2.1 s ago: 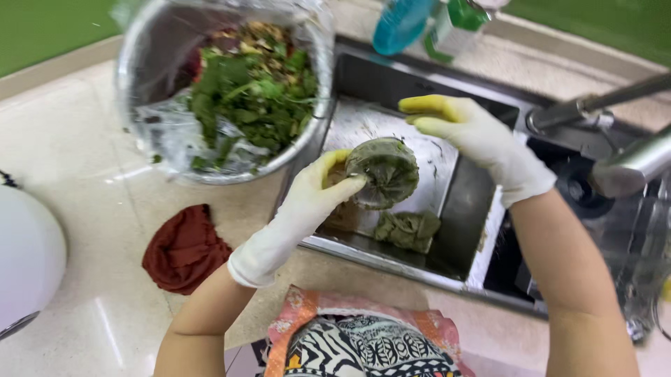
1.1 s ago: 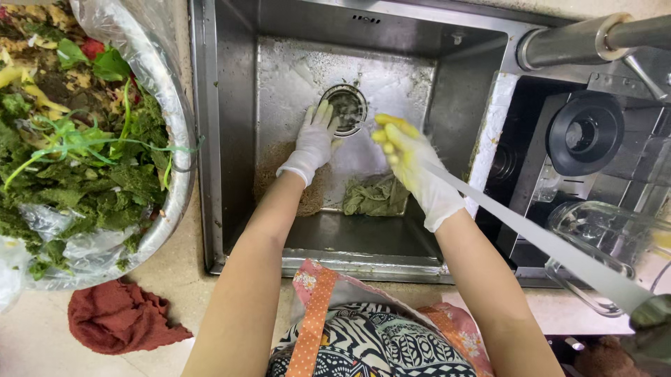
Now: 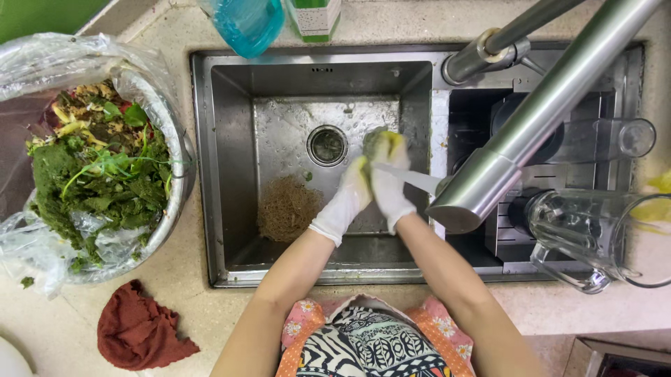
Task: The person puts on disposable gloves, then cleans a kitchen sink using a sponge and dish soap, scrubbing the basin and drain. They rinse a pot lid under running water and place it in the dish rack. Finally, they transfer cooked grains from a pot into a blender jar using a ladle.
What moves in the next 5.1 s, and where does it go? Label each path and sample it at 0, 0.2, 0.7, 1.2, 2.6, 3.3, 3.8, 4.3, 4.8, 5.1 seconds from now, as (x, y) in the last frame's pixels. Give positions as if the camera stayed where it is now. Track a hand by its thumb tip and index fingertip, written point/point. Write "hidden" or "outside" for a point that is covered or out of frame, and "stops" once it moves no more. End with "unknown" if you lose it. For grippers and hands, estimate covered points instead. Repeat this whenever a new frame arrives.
green-stained thin cloth: (375, 149) (365, 140) (377, 150) (368, 160) (374, 148) (378, 166) (386, 147) (390, 165) (365, 138) (365, 143)
left hand: (364, 154)/(375, 148) (365, 148)/(375, 145) (367, 167)/(367, 135) (361, 138)/(377, 148) (348, 140)/(346, 134) (403, 192)/(394, 165) (338, 158)/(334, 155) (377, 138)/(387, 131) (311, 162)/(315, 148) (289, 99)/(239, 56)
right hand: (371, 142)/(374, 141) (370, 146)/(376, 135) (380, 162)/(376, 153) (375, 155)/(381, 151) (419, 141)/(423, 142) (391, 165)/(390, 133) (454, 137)/(456, 124) (390, 147)/(408, 129) (428, 176)/(428, 167) (377, 155)/(372, 137)

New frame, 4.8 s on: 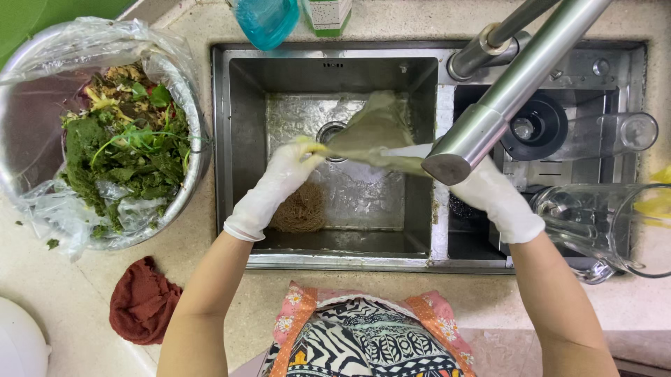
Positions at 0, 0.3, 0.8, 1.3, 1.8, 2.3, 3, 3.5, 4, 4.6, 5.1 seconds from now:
green-stained thin cloth: (372, 136) (373, 141) (373, 141) (373, 141) (373, 141) (373, 141) (362, 147) (360, 161) (356, 160) (365, 168) (365, 179)
blue dish soap bottle: (265, 19) (265, 19) outside (321, 160) (317, 153) (322, 174) outside (285, 24) stops
left hand: (322, 157)/(326, 145) (304, 99)/(262, 62) outside (325, 174)/(305, 146) (314, 165)/(302, 154) (320, 185)/(309, 169) outside (358, 173)/(367, 176) (353, 168)/(364, 175) (358, 167)/(373, 179) (361, 167)/(366, 170)
right hand: (431, 171)/(431, 163) (382, 151)/(378, 135) (454, 111)/(473, 85) (446, 127)/(467, 99) (412, 145)/(414, 139) (405, 145)/(411, 133) (369, 174)/(370, 164) (373, 163)/(370, 161) (370, 169)/(365, 178) (376, 165)/(379, 162) (368, 165)/(367, 172)

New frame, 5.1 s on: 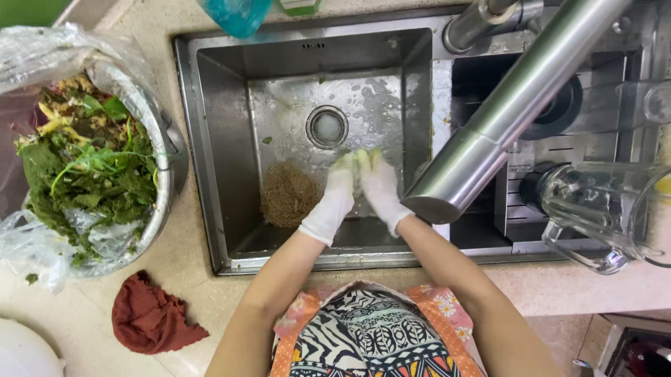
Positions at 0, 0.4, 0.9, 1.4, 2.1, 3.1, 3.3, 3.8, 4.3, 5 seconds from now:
green-stained thin cloth: (356, 168) (341, 176) (355, 163) (367, 153) (355, 160) (342, 164) (371, 148) (340, 156) (368, 150) (348, 149)
left hand: (351, 153)/(357, 155) (327, 161)/(332, 134) (339, 152)/(342, 150) (342, 154)/(349, 146) (333, 146)/(344, 157) (339, 140)/(357, 132) (340, 142)/(359, 135) (343, 142)/(354, 138) (363, 173)/(349, 141) (291, 124)/(295, 120)
right hand: (358, 152)/(358, 158) (369, 146)/(365, 150) (335, 181)/(331, 184) (345, 169)/(342, 169) (353, 144)/(352, 140) (343, 149)/(348, 145) (357, 141)/(360, 135) (343, 155)/(346, 139) (366, 146)/(362, 128) (384, 167)/(390, 158)

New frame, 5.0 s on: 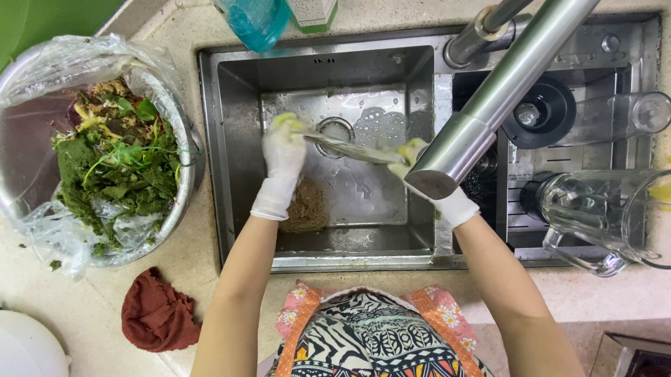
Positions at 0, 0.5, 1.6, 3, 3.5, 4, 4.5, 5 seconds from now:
green-stained thin cloth: (351, 150) (367, 185) (339, 157) (352, 159) (361, 142) (334, 149) (356, 126) (342, 136)
left hand: (299, 131)/(302, 127) (348, 140)/(357, 137) (344, 155)/(351, 146) (348, 146)/(357, 142) (347, 156)/(345, 131) (337, 137)/(350, 136) (330, 135)/(348, 125) (344, 139)/(353, 135)
right hand: (386, 171)/(392, 163) (329, 162)/(332, 150) (343, 158)/(348, 147) (335, 169)/(343, 169) (335, 164)/(336, 158) (335, 169)/(334, 161) (337, 147)/(334, 122) (334, 163)/(332, 145)

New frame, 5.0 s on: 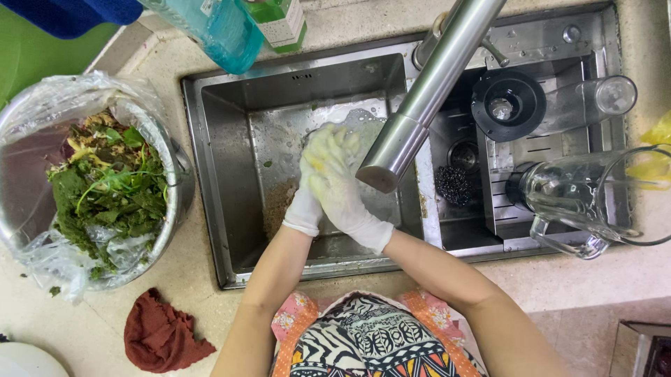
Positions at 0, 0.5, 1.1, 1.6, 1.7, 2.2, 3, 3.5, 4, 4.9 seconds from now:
green-stained thin cloth: (332, 145) (354, 155) (364, 161) (358, 175) (359, 179) (365, 175) (366, 136) (355, 152) (351, 165) (347, 160)
metal faucet lever: (495, 52) (495, 52) (507, 60) (513, 63) stops
left hand: (335, 148)/(344, 143) (353, 141)/(344, 141) (373, 144)/(371, 143) (361, 176)/(359, 168) (359, 173)/(355, 167) (360, 159)/(367, 149) (347, 135)/(370, 138) (352, 162)/(345, 154) (396, 194)/(394, 185) (383, 189)/(379, 184)
right hand: (325, 171)/(322, 154) (396, 106)/(384, 108) (469, 78)/(444, 72) (338, 157)/(324, 156) (338, 152)/(330, 155) (354, 144)/(345, 141) (346, 158)/(351, 144) (357, 152)/(354, 142) (347, 153)/(345, 142) (356, 142)/(356, 127)

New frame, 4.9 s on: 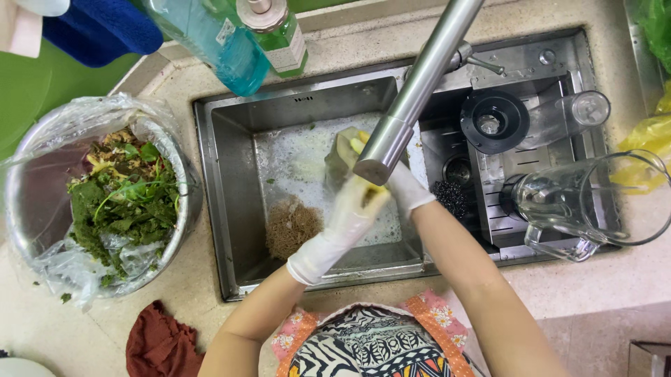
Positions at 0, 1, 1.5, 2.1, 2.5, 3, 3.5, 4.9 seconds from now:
green-stained thin cloth: (342, 165) (362, 180) (356, 166) (356, 165) (346, 156) (339, 163) hidden (352, 165)
left hand: (376, 191)/(372, 188) (346, 177)/(343, 166) (346, 142)/(362, 144) (357, 141)/(368, 146) (325, 143)/(328, 145) (344, 150)/(354, 142) (340, 155)/(356, 154) (375, 176)/(366, 161)
right hand: (350, 149)/(350, 136) (371, 156)/(373, 139) (339, 165)/(342, 164) (358, 181)/(360, 170) (377, 158)/(371, 153) (335, 172)/(342, 171) (343, 175)/(345, 177) (354, 138)/(349, 140)

